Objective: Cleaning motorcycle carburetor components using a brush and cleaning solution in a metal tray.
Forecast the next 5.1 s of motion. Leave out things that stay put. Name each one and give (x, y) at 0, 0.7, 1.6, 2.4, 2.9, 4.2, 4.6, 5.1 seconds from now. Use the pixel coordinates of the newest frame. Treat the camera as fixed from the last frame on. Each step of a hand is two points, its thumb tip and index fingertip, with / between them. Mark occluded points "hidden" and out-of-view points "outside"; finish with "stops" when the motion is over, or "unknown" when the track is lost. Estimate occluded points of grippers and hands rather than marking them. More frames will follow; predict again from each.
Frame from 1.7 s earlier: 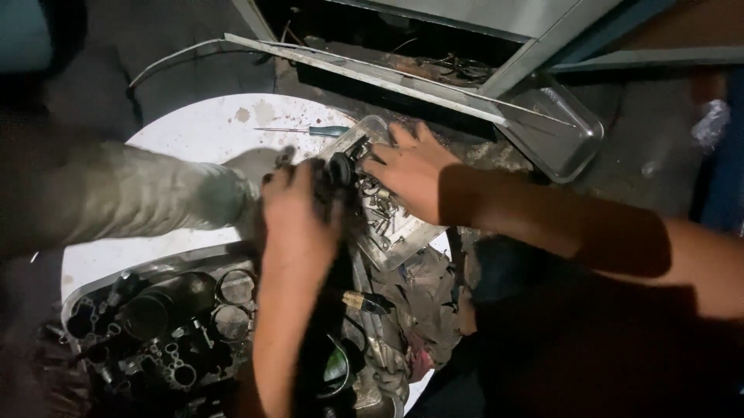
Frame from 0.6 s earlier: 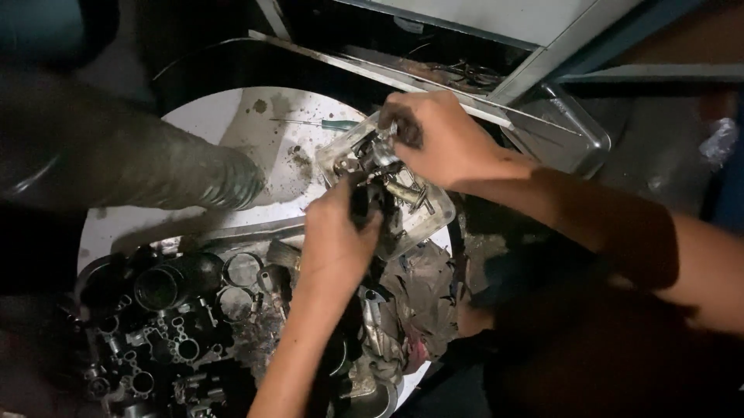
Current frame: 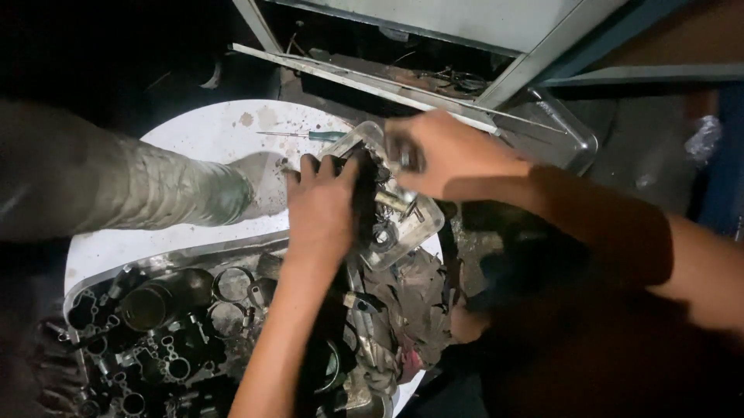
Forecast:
large clear plastic bottle: (99, 180) (99, 180) (99, 180) (99, 180) (99, 180) (99, 180) (160, 140) (115, 168)
round metal cup: (163, 300) (163, 300) (163, 300) (163, 300) (163, 300) hidden hidden (117, 328)
clear plastic parts container: (377, 195) (372, 194) (372, 197) (368, 187) (352, 215) stops
dark cylindrical metal part: (360, 174) (305, 164) (317, 205) (384, 201) (353, 189) (353, 189) hidden hidden
brass-coloured metal tube: (393, 202) (393, 202) (350, 152) (333, 179) (333, 179) hidden hidden hidden
left hand: (342, 209)/(351, 164) (305, 187)/(287, 178) (332, 221)/(309, 207) (370, 219)/(377, 212) (345, 237)/(323, 204) outside outside (79, 381)/(64, 362)
right hand: (398, 177)/(393, 157) (413, 215)/(411, 192) (353, 167)/(353, 128) (414, 194)/(426, 187) (418, 217)/(399, 192) (265, 224)/(237, 150) (113, 243)/(117, 115) (128, 290)/(16, 189)

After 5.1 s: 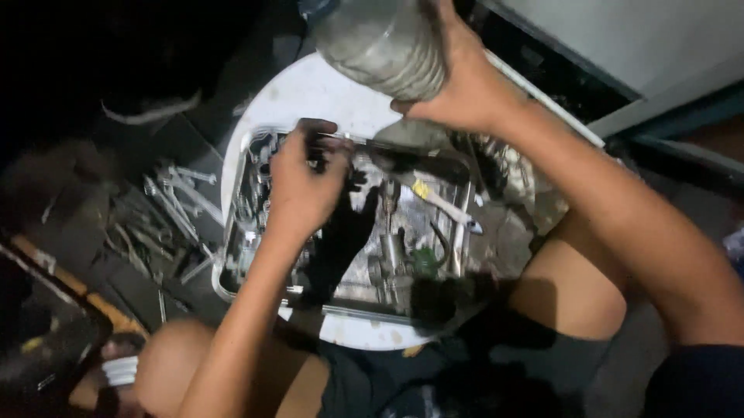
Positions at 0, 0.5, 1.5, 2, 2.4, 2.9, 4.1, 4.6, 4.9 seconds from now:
large clear plastic bottle: (378, 41) (400, 52) (441, 71) (443, 64) (430, 53) (374, 50) (385, 21) (412, 11) (408, 20)
left hand: (339, 152)/(337, 135) (401, 317)/(393, 245) (331, 184)/(290, 149) (335, 175)/(306, 150) (336, 178)/(305, 149) (335, 178)/(302, 148) (337, 175)/(303, 149) (342, 172)/(305, 151) (344, 172)/(299, 148)

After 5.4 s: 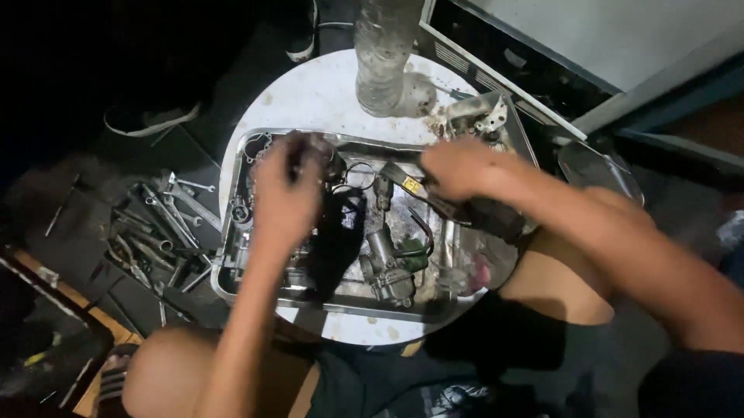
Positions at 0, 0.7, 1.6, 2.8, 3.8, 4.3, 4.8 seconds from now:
paintbrush with yellow band: (425, 193) (432, 153) (318, 136) (429, 174) (446, 156) (444, 155) (457, 159)
carburetor with green fitting: (392, 267) (395, 269) (391, 250) (391, 260) (379, 243) (372, 231) (375, 233)
left hand: (331, 165)/(332, 148) (416, 315)/(369, 241) (373, 302)/(390, 242) (396, 285)/(375, 259) (387, 273)/(366, 238) (383, 268)/(368, 236) (395, 259)/(367, 218)
right hand: (430, 196)/(439, 181) (425, 167)/(428, 148) (305, 147)/(302, 131) (438, 160)/(442, 149) (466, 134)/(469, 126) (472, 140)/(476, 133) (482, 136)/(486, 137)

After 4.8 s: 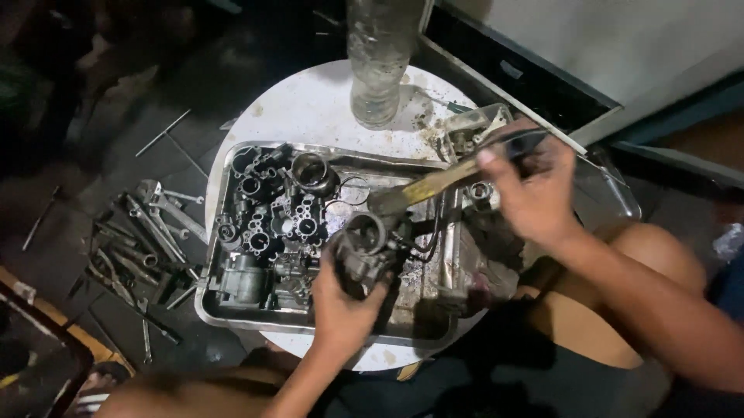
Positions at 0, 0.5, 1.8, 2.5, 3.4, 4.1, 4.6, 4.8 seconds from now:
paintbrush with yellow band: (453, 175) (446, 207) (391, 139) (320, 127) (409, 210) (428, 187) (424, 198) (423, 194)
carburetor with green fitting: (367, 250) (382, 254) (384, 269) (376, 265) (369, 263) (377, 266) (374, 253) (371, 252)
left hand: (389, 281)/(359, 237) (392, 290)/(360, 229) (391, 312)/(346, 251) (366, 294)/(365, 263) (390, 283)/(366, 249) (389, 285)/(363, 247) (391, 267)/(361, 228) (389, 265)/(362, 227)
right hand: (481, 152)/(485, 153) (458, 199)/(469, 208) (401, 144)/(398, 129) (323, 130)/(320, 127) (424, 174)/(436, 165) (441, 167)/(453, 160) (437, 184)/(444, 178) (446, 173)/(451, 167)

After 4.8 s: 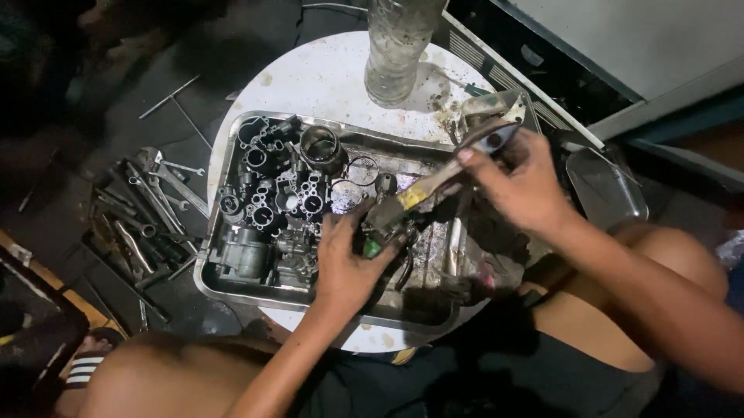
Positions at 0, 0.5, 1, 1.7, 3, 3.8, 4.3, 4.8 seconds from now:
paintbrush with yellow band: (439, 178) (435, 189) (451, 182) (450, 177) (452, 185) (446, 173) (449, 201) (436, 239)
carburetor with green fitting: (381, 235) (383, 212) (388, 222) (399, 227) (397, 241) (394, 242) (376, 232) (381, 222)
left hand: (398, 249)/(373, 209) (414, 223)/(378, 189) (412, 242)/(384, 202) (416, 241)/(386, 215) (398, 265)/(380, 238) (390, 277)/(376, 239) (380, 260)/(367, 225) (372, 253)/(356, 222)
right hand: (466, 157)/(471, 152) (445, 183)/(448, 181) (469, 169)/(471, 168) (470, 156)/(476, 154) (466, 174)/(468, 177) (463, 146)/(490, 136) (459, 197)/(457, 193) (454, 250)/(458, 253)

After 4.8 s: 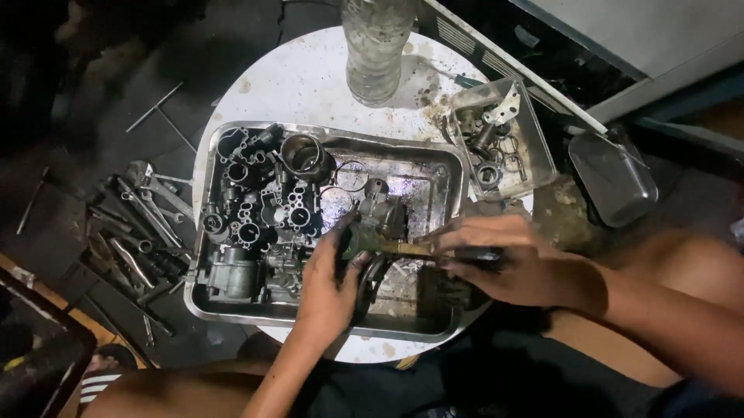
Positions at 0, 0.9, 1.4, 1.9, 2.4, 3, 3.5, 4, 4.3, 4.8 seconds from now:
paintbrush with yellow band: (424, 250) (419, 155) (434, 229) (458, 184) (436, 250) (428, 262) (443, 271) (468, 286) (453, 249) (448, 213)
carburetor with green fitting: (370, 230) (373, 228) (368, 229) (379, 240) (388, 228) (382, 227) (388, 227) (387, 248) (375, 251) (395, 253)
left hand: (362, 263)/(344, 231) (361, 266)/(347, 225) (367, 256)/(349, 223) (383, 270)/(370, 233) (388, 263)/(380, 222) (386, 264)/(383, 219) (387, 259)/(376, 216) (375, 262)/(366, 228) (369, 259)/(359, 234) (361, 262)/(378, 234)
right hand: (443, 262)/(448, 264) (447, 160)/(451, 143) (457, 240)/(446, 230) (483, 170)/(479, 155) (464, 275)/(453, 272) (444, 302)/(432, 285) (452, 333)/(452, 312) (493, 302)/(495, 283) (481, 234)/(476, 229) (477, 203)/(474, 191)

